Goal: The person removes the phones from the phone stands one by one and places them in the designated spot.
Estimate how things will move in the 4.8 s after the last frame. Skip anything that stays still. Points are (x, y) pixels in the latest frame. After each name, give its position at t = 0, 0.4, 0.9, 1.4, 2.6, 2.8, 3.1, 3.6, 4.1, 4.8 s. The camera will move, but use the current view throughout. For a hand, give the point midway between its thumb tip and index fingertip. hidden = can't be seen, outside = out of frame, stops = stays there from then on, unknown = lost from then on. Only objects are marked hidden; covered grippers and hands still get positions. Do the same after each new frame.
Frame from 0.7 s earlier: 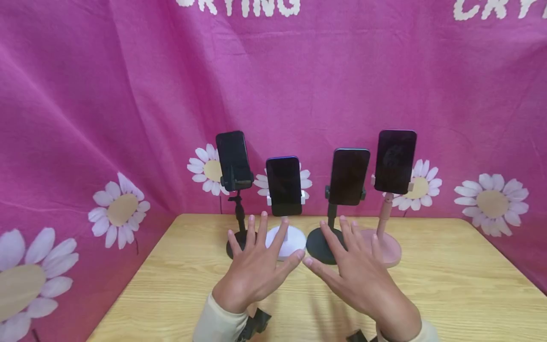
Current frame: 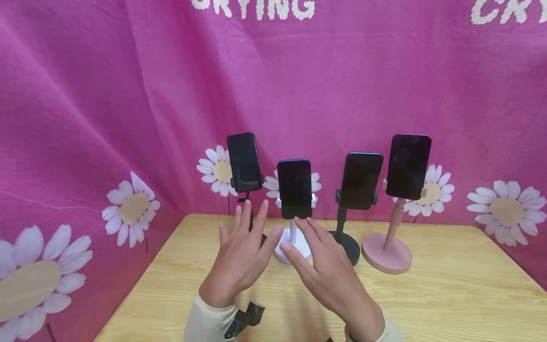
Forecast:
black smartphone: (244, 161) (244, 161) (244, 161) (244, 161) (239, 174) (241, 180) (248, 188) (258, 203) (284, 212) (298, 214)
black phone stand: (244, 202) (244, 202) (244, 202) (244, 202) (239, 226) (239, 232) (245, 243) (253, 263) (274, 276) (290, 280)
left hand: (277, 212) (240, 187) (232, 180) (231, 180) (229, 182) (235, 186) (242, 199) (252, 233) (278, 241) (287, 243)
right hand: (292, 228) (274, 209) (265, 192) (264, 185) (257, 194) (259, 198) (267, 203) (279, 220) (301, 235) (314, 238)

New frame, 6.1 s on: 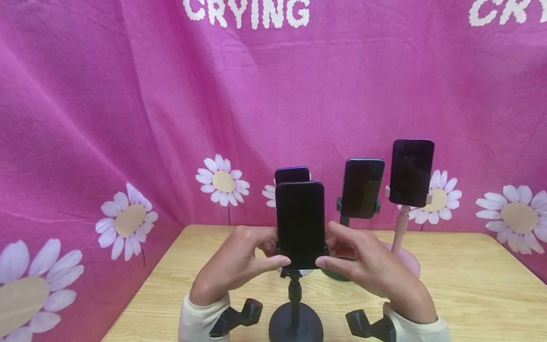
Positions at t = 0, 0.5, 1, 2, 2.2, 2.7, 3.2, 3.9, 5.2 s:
black smartphone: (301, 225) (302, 224) (301, 222) (302, 223) (300, 224) (300, 224) (304, 227) (298, 231) (325, 241)
left hand: (293, 251) (293, 251) (294, 252) (286, 253) stops
right hand: (323, 254) (313, 215) (301, 203) (303, 204) (302, 205) (302, 204) (302, 208) (295, 215) (322, 217)

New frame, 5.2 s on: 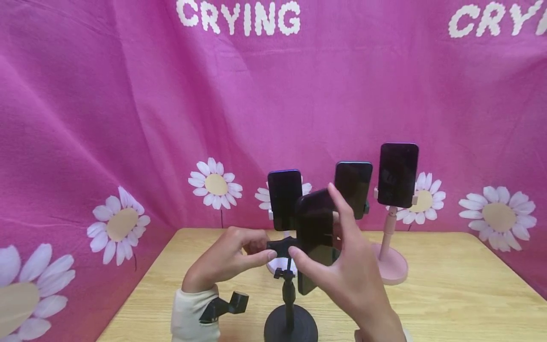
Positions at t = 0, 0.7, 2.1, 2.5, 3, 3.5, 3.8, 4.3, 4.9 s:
black smartphone: (316, 240) (381, 264) (400, 319) stops
black phone stand: (289, 292) (289, 292) (290, 289) (289, 289) (281, 286) (252, 270) (239, 261) (236, 249) (236, 236)
left hand: (275, 253) (277, 253) (276, 252) (276, 252) (269, 249) (241, 235) (230, 225) (227, 212) (227, 201)
right hand: (313, 217) (372, 236) (386, 305) stops

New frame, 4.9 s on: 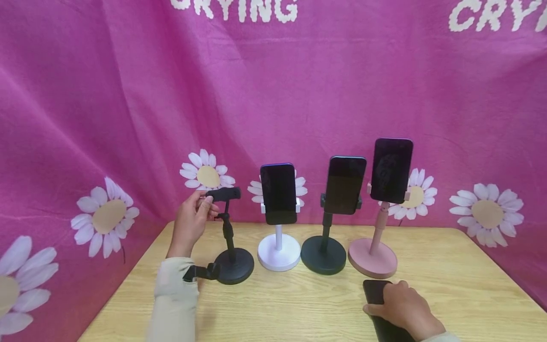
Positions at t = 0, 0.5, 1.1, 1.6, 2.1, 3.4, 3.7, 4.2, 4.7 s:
left hand: (219, 194) (220, 188) (219, 185) (221, 186) (245, 195) (267, 197) (267, 197) (271, 199) (271, 200)
right hand: (374, 300) (375, 301) (375, 299) (368, 280) (324, 239) (290, 209) stops

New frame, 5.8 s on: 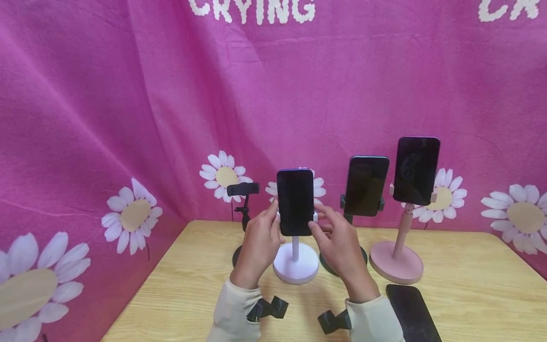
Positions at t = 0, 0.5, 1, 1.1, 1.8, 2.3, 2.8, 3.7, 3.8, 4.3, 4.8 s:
smartphone with purple-blue edges: (296, 202) (297, 208) (301, 216) (301, 216) (304, 227) (306, 235) stops
white phone stand: (296, 245) (294, 251) (298, 260) (298, 262) (301, 272) (302, 282) (303, 281) (300, 283) stops
left hand: (283, 205) (288, 215) (290, 225) (290, 226) (293, 235) (296, 239) (296, 239) (291, 248) (291, 249) (287, 252) (284, 252)
right hand: (312, 213) (314, 215) (315, 220) (316, 221) (320, 237) (320, 241) (313, 230) (294, 212) stops

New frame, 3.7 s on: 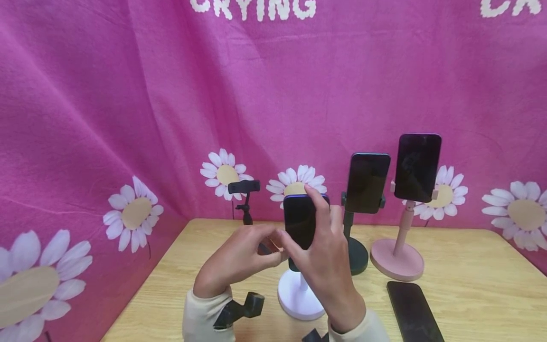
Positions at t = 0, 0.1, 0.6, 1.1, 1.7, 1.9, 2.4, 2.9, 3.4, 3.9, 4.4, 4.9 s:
smartphone with purple-blue edges: (305, 233) (305, 233) (306, 235) (307, 235) (309, 235) (310, 236) (313, 240) (312, 242) (312, 241) (311, 243) (314, 243) (328, 247)
white phone stand: (302, 280) (302, 281) (301, 282) (300, 282) (301, 282) (302, 283) (303, 290) (304, 293) (304, 291) (304, 291) (305, 293) (304, 274)
right hand: (295, 209) (296, 209) (297, 209) (299, 209) (300, 210) (300, 210) (301, 212) (301, 213) (300, 214) (299, 216) (303, 217) (315, 217)

